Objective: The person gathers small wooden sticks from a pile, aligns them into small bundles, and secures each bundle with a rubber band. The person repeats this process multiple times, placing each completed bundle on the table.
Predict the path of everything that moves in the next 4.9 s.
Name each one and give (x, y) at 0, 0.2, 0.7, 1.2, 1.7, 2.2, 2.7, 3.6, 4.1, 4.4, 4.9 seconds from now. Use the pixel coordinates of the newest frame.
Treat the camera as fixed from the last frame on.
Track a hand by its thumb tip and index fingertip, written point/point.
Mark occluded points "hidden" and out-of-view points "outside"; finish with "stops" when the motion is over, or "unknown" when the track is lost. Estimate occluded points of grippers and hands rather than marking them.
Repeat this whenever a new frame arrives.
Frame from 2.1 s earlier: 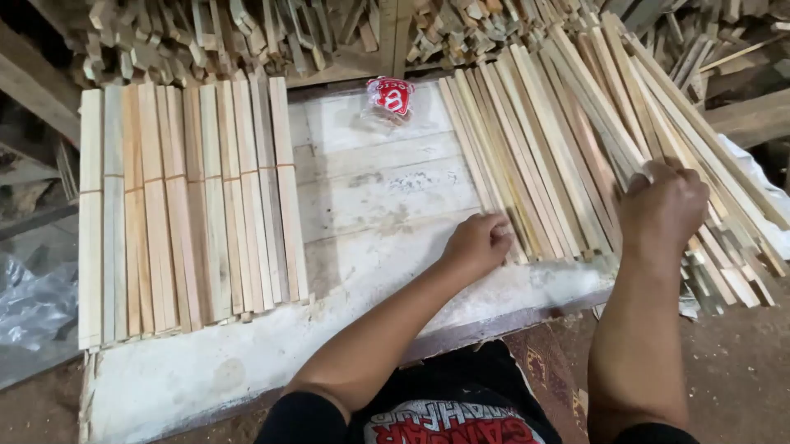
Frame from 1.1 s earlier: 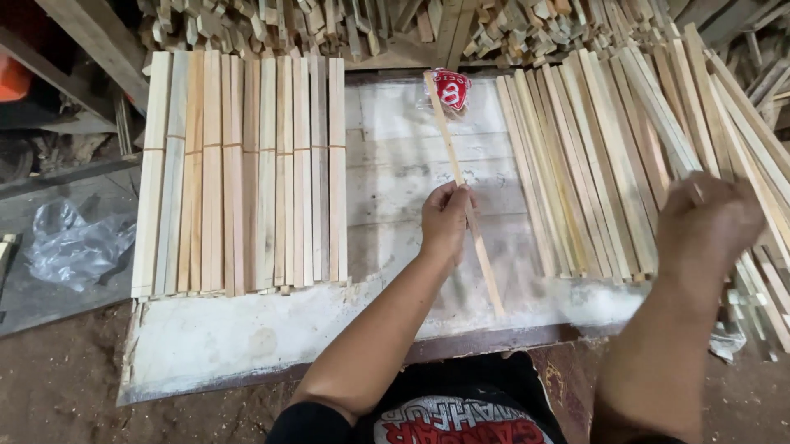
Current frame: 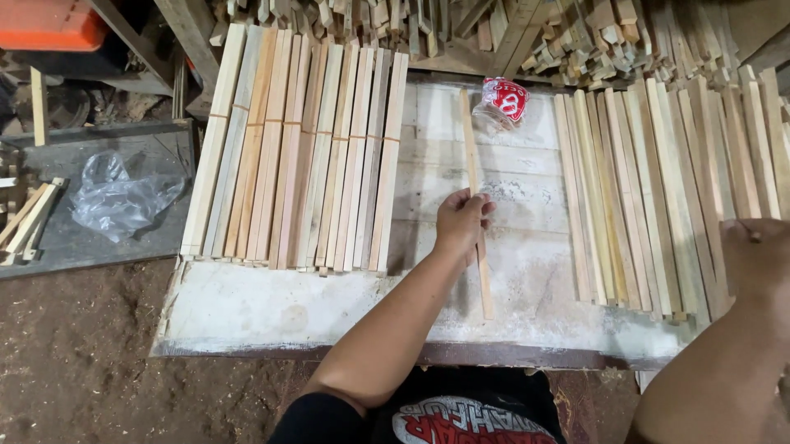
bundle of pale wooden sticks: (475, 203) (478, 204) (476, 205) (477, 199) (468, 204) (469, 209) (452, 209) (465, 220) (468, 225) (469, 226) (472, 230)
red and clear bag of rubber bands: (501, 104) (501, 104) (501, 104) (501, 104) (501, 104) (501, 104) (501, 104) (505, 93) (525, 107) (530, 106) (523, 117)
left hand: (483, 196)/(482, 197) (485, 196)/(486, 196) (481, 194)/(474, 190) (482, 193)/(475, 187) (467, 167)/(469, 160) (471, 167)/(478, 160) (446, 158)/(452, 156) (462, 174)/(473, 185) (466, 176)/(476, 185) (467, 177)/(479, 185) (503, 191)/(496, 189)
right hand: (732, 224)/(731, 225) (733, 226)/(724, 235) (527, 202)/(522, 205) (483, 207)/(479, 204) (482, 287)/(474, 290) (477, 300)/(464, 296) (480, 352)/(484, 262) (510, 117)/(506, 106) (538, 133)/(536, 139) (539, 139)/(543, 140) (501, 194)/(499, 194)

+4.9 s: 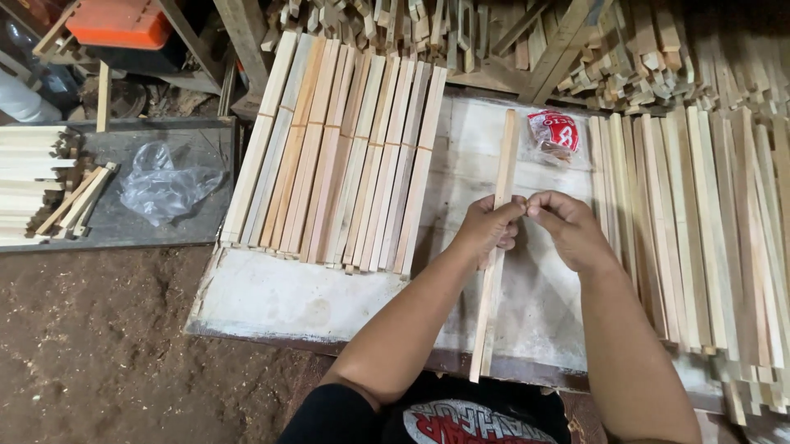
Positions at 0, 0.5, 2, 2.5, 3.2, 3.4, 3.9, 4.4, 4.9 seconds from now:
bundle of pale wooden sticks: (496, 242) (495, 240) (505, 226) (516, 235) (514, 235) (511, 234) (562, 197) (551, 201) (537, 204)
thin tan rubber band: (526, 206) (528, 208) (515, 165) (531, 135) (528, 165) (520, 163) (589, 148) (565, 173) (544, 183)
left hand: (530, 206)/(523, 204) (516, 206)/(507, 210) (505, 179)/(525, 200) (524, 187)/(534, 214) (525, 191)/(539, 215) (518, 189)/(533, 212) (553, 221)/(557, 245) (544, 220)/(552, 240) (536, 216)/(544, 236)
right hand: (528, 209)/(525, 209) (561, 209)/(547, 212) (554, 150)/(586, 113) (515, 90)/(552, 32) (540, 129)/(510, 141) (522, 141)/(503, 152) (630, 103)/(594, 106) (592, 145)/(563, 145) (550, 182)/(530, 183)

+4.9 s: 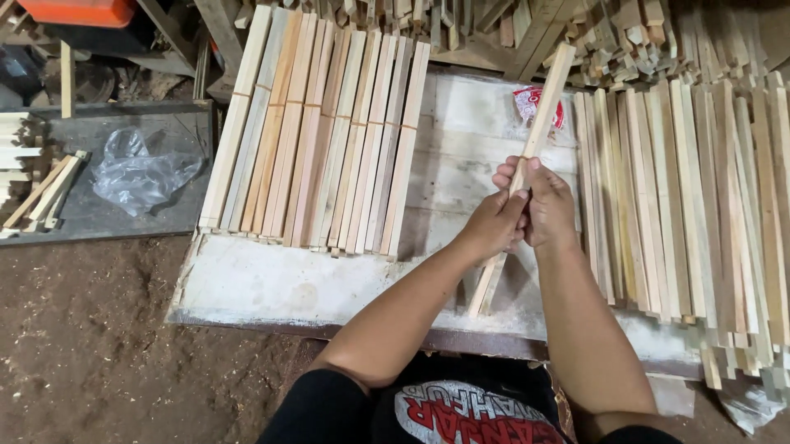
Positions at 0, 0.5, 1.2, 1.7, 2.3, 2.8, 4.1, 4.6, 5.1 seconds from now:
bundle of pale wooden sticks: (522, 180) (526, 184) (540, 195) (363, 145) (318, 141) (316, 143) (328, 146) stops
thin tan rubber band: (528, 159) (539, 160) (555, 160) (371, 122) (323, 108) (322, 108) (334, 112) stops
left hand: (521, 192)/(530, 212) (528, 195)/(531, 222) (516, 245)/(515, 255) (336, 271)/(329, 262) (308, 254)/(295, 250) (308, 252)/(272, 239) (445, 273)/(429, 225) (585, 251)/(584, 227) (567, 221)/(560, 205)
right hand: (535, 158)/(515, 160) (540, 156)/(524, 155) (564, 159)/(564, 171) (371, 115)/(380, 116) (331, 104)/(339, 89) (327, 100)/(338, 83) (544, 208)/(573, 183) (724, 264)/(744, 250) (608, 256)/(616, 241)

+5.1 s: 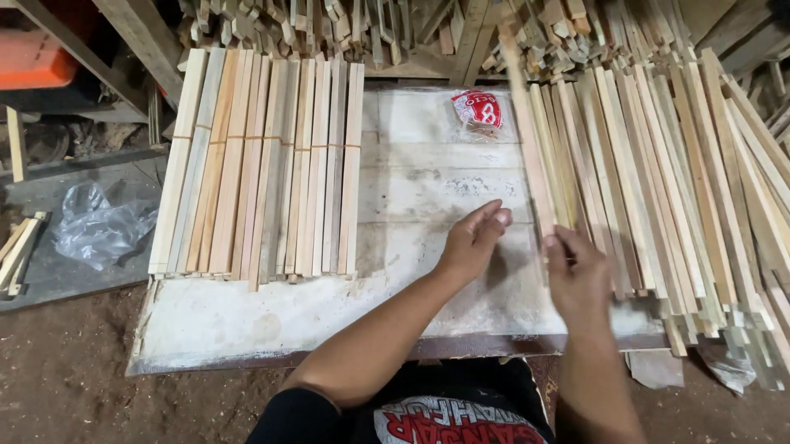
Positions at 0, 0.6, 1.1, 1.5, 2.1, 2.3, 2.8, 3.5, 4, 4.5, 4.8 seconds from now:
bundle of pinkish wooden sticks: (531, 154) (443, 198) (439, 203) (440, 203) (444, 197) (445, 190) (432, 209) (441, 195) (439, 196) (430, 198) (434, 214)
left hand: (503, 215)/(500, 200) (449, 187)/(453, 190) (441, 187)/(448, 193) (442, 186)/(447, 188) (446, 190)/(449, 188) (449, 185)/(451, 182) (428, 171)/(432, 175) (441, 172)/(453, 170) (435, 174)/(454, 176) (425, 170)/(441, 177) (430, 177)/(446, 194)
right hand: (548, 243)/(555, 227) (661, 228)/(674, 225) (652, 234)/(668, 234) (485, 235)/(495, 217) (451, 245)/(459, 226) (451, 253)/(450, 242) (466, 345)/(472, 251) (459, 295)/(452, 274) (459, 294)/(449, 283) (467, 266)/(460, 254) (498, 149)/(485, 135)

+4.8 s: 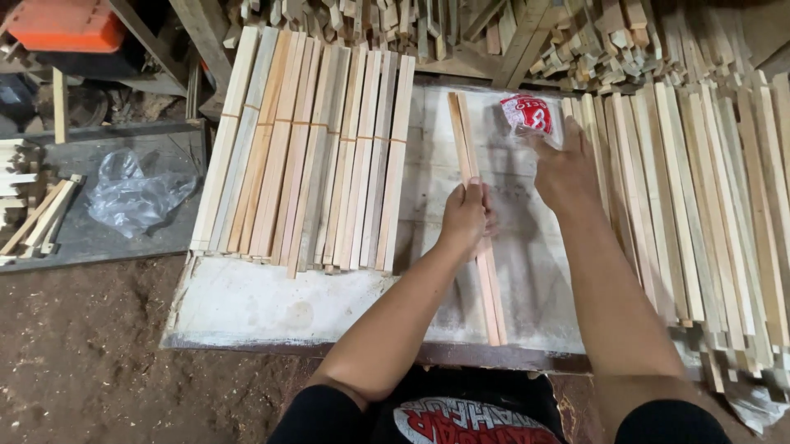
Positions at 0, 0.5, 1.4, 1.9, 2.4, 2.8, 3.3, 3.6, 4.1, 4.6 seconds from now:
bundle of pinkish wooden sticks: (476, 218) (479, 226) (481, 213) (487, 215) (500, 216) (491, 218) (476, 200) (480, 194) (498, 210) (493, 206)
thin tan rubber band: hidden hidden (505, 189) (506, 186) (525, 91) (500, 111) (489, 152) (479, 148) (506, 103) hidden
left hand: (476, 180)/(492, 199) (475, 187)/(490, 202) (501, 175)/(498, 188) (506, 193)/(506, 198) (512, 191)/(520, 204) (499, 186)/(514, 198) (477, 167)/(493, 171) (485, 169)/(495, 173) (508, 185)/(518, 194) (503, 183)/(516, 199)
right hand: (544, 158)/(533, 142) (532, 138)/(534, 138) (513, 197)/(511, 200) (533, 169)/(514, 169) (519, 86)/(521, 67) (502, 112)/(509, 78) (542, 132)/(555, 108) (482, 112)/(534, 63) (491, 65)/(510, 17) (485, 117)/(473, 141)

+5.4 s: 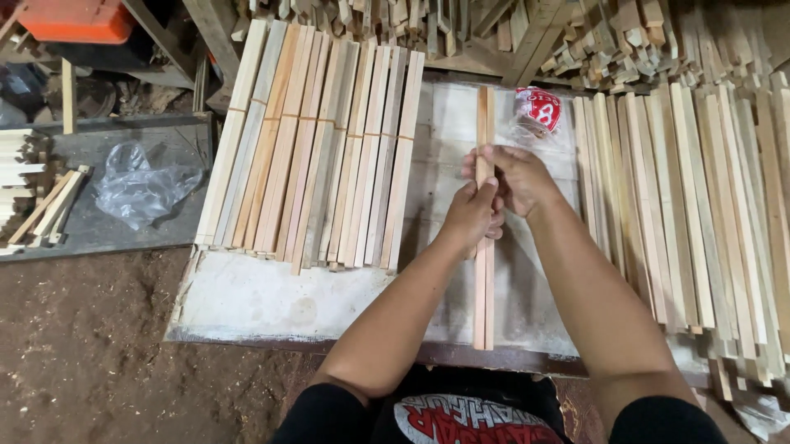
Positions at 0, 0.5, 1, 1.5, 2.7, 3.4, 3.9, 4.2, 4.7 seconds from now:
bundle of pinkish wooden sticks: (484, 217) (514, 190) (481, 194) (505, 182) (520, 187) (490, 176) (339, 166) (331, 161) (337, 154)
thin tan rubber band: hidden (526, 141) (519, 147) (512, 153) (530, 165) (498, 160) (338, 138) (328, 130) (334, 122)
left hand: (495, 177)/(501, 198) (511, 223)/(524, 236) (480, 228)/(494, 239) (497, 236)/(507, 236) (499, 240)/(511, 255) (451, 293)/(449, 279) (329, 276)/(310, 258) (325, 259)/(307, 246) (340, 248)/(301, 220)
right hand: (483, 146)/(472, 155) (530, 119)/(515, 126) (488, 153)/(473, 161) (515, 150)/(510, 146) (555, 134)/(523, 130) (518, 127)/(500, 131) (352, 113)/(367, 104) (348, 106)/(358, 94) (353, 93)/(361, 83)

